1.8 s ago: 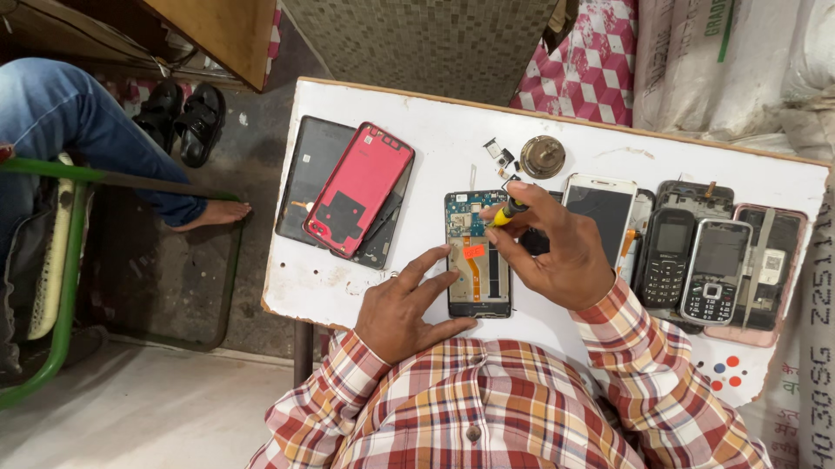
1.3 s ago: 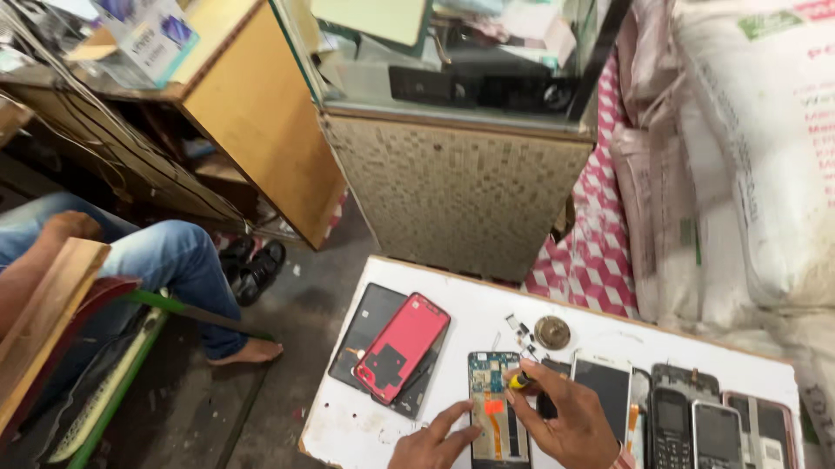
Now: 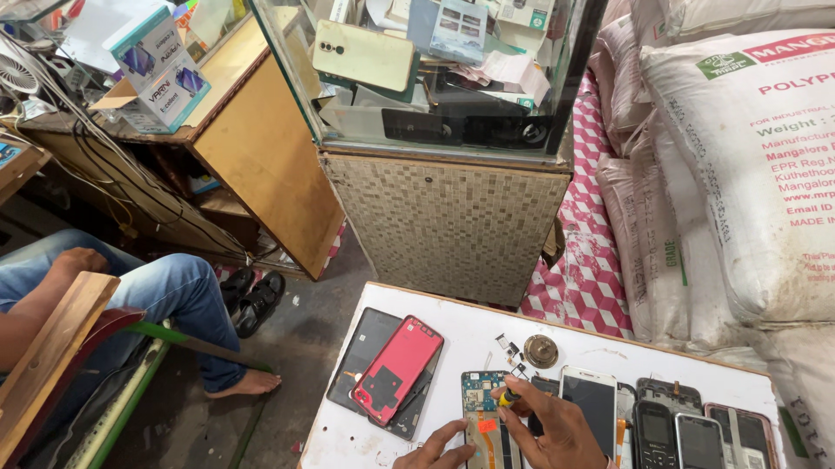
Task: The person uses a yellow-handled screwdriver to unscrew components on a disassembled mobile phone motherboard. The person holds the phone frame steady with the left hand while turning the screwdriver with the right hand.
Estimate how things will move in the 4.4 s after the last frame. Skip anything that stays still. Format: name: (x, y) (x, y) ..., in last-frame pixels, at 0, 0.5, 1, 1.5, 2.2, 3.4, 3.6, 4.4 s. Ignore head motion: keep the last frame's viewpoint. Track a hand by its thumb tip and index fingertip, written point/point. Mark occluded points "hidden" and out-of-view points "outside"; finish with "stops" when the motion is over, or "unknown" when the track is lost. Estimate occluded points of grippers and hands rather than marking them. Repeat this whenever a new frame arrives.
yellow and black screwdriver: (506, 399) (504, 400) (508, 398) (506, 392) (520, 386) (504, 375) (506, 375) (512, 392)
disassembled phone with exposed motherboard: (491, 427) (489, 431) (492, 431) (491, 423) (496, 416) (488, 409) (492, 408) (497, 426)
left hand: (461, 458)/(467, 448) (462, 462)/(467, 451) (458, 464)/(468, 453) (458, 458)/(468, 446) outside/(477, 441) outside/(468, 429) outside/(469, 429) (463, 466)/(472, 448)
right hand: (504, 416)/(511, 374) (503, 418)/(511, 375) (507, 417)/(515, 370) (507, 411)/(515, 366) (519, 401)/(528, 361) (503, 390)/(512, 349) (508, 392)/(517, 352) (503, 406)/(523, 372)

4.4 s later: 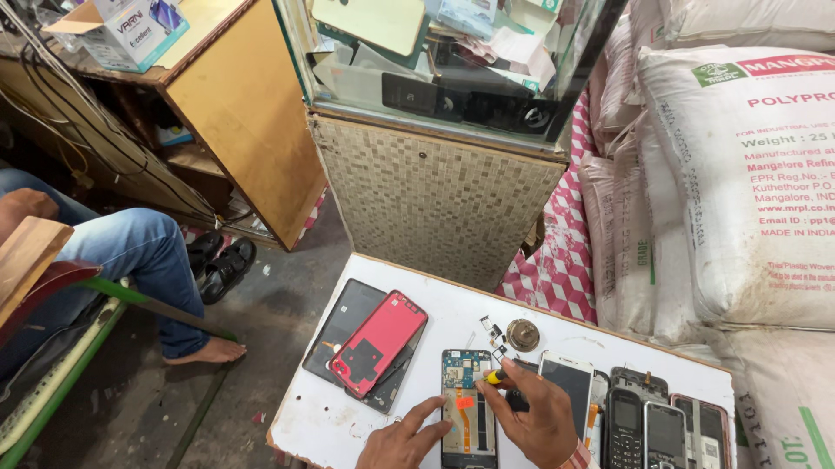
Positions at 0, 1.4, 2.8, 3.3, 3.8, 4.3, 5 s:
yellow and black screwdriver: (494, 377) (486, 375) (495, 358) (493, 352) (495, 349) (490, 349) (488, 363)
disassembled phone with exposed motherboard: (468, 408) (463, 406) (468, 398) (473, 391) (470, 388) (469, 385) (469, 396)
left hand: (431, 445)/(442, 427) (428, 438)/(438, 428) (461, 466)/(446, 417) (465, 459)/(449, 410) (459, 452)/(447, 409) (459, 449)/(447, 406) (458, 464)/(446, 420)
right hand: (483, 389)/(508, 358) (478, 398)/(498, 351) (487, 380)/(507, 336) (484, 370)/(503, 332) (484, 371)/(506, 330) (484, 370)/(500, 328) (479, 377)/(502, 342)

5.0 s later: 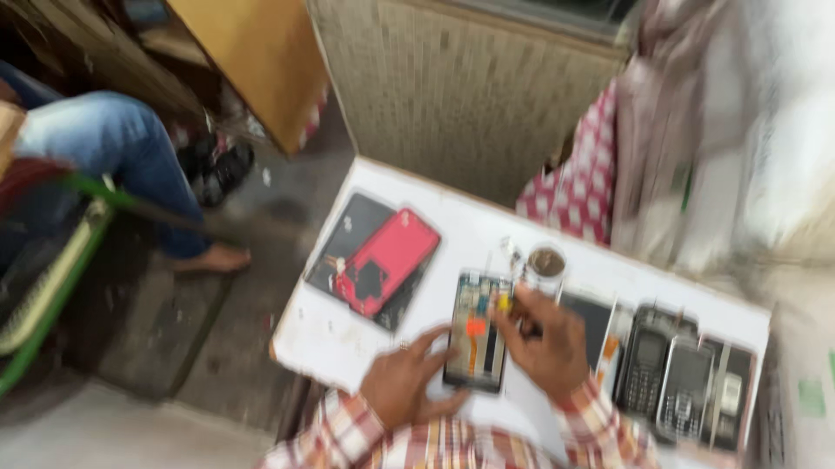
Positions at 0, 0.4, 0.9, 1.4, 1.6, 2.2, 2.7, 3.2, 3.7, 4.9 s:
yellow and black screwdriver: (505, 302) (500, 318) (500, 319) (501, 318) (497, 324) (503, 319) stops
left hand: (464, 397)/(453, 353) (455, 389)/(452, 360) (440, 376)/(449, 361) (442, 380)/(451, 365) (442, 379)/(453, 367) (456, 394)/(451, 368) (447, 385)/(451, 365) (438, 378)/(448, 364) stops
right hand: (493, 315)/(524, 282) (493, 333)/(517, 301) (493, 335)/(512, 303) (488, 336)/(517, 296) (494, 341)/(505, 308) (496, 339)/(512, 299) (491, 333)/(509, 302) (494, 333)/(520, 292) stops

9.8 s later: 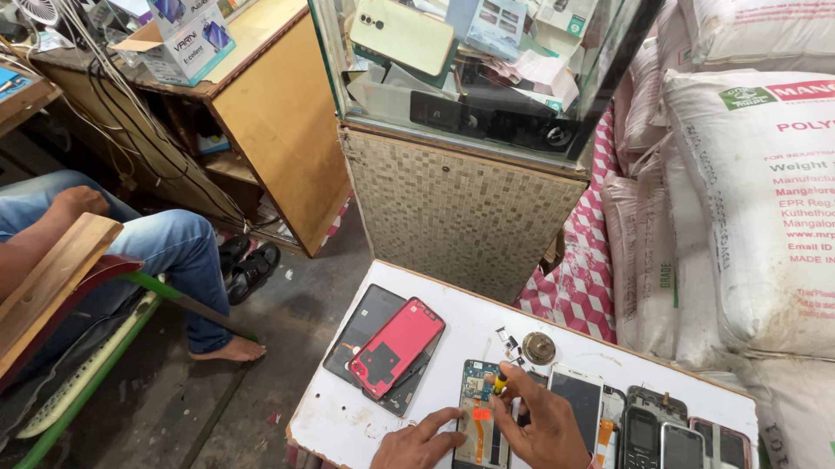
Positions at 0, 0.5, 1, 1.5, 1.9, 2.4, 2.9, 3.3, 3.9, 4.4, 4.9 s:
yellow and black screwdriver: (500, 383) (499, 382) (500, 379) (501, 375) (501, 378) (512, 360) (508, 355) (515, 347) (517, 351) hidden hidden
disassembled phone with exposed motherboard: (484, 417) (482, 417) (482, 416) (482, 415) (482, 416) (486, 404) (484, 389) (484, 389) (485, 395) (481, 414) (487, 421)
left hand: (449, 452)/(455, 442) (446, 453)/(455, 443) (448, 451)/(455, 442) (446, 449)/(453, 441) outside/(457, 437) outside/(460, 430) (475, 453)/(460, 413) (473, 453)/(459, 414) (473, 461)/(460, 421) outside/(456, 440) outside/(461, 444)
right hand: (493, 404)/(509, 360) (492, 406)/(512, 363) (491, 401)/(512, 357) (493, 399)/(511, 354) (491, 393)/(512, 353) (500, 382)/(522, 341) (499, 372)/(519, 340) (503, 367)/(531, 326) (505, 374)/(533, 332) (492, 401)/(518, 361) (494, 412)/(518, 373)

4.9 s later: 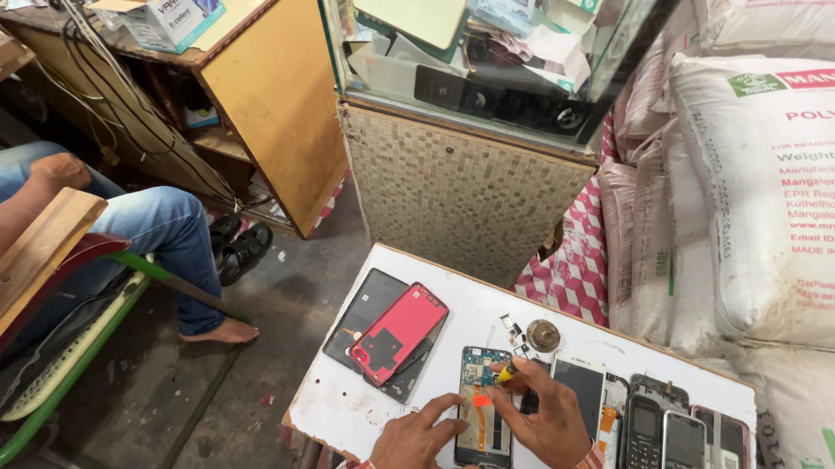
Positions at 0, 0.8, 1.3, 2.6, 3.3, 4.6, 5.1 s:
yellow and black screwdriver: hidden hidden hidden (592, 358) (590, 356) (556, 356) (538, 356)
disassembled phone with exposed motherboard: (485, 406) (485, 407) (488, 401) (491, 389) (498, 399) (496, 407) (491, 404)
left hand: (466, 459)/(459, 428) (446, 441)/(457, 432) (473, 467)/(460, 426) (492, 382)/(478, 335) (496, 391)/(479, 345) (492, 401)/(492, 353) (486, 393)/(485, 352)
right hand: (495, 398)/(521, 360) (497, 397)/(524, 357) (501, 388)/(523, 355) (587, 341)/(604, 308) (580, 342)/(597, 308) (559, 351)/(563, 315) (538, 361)/(549, 339)

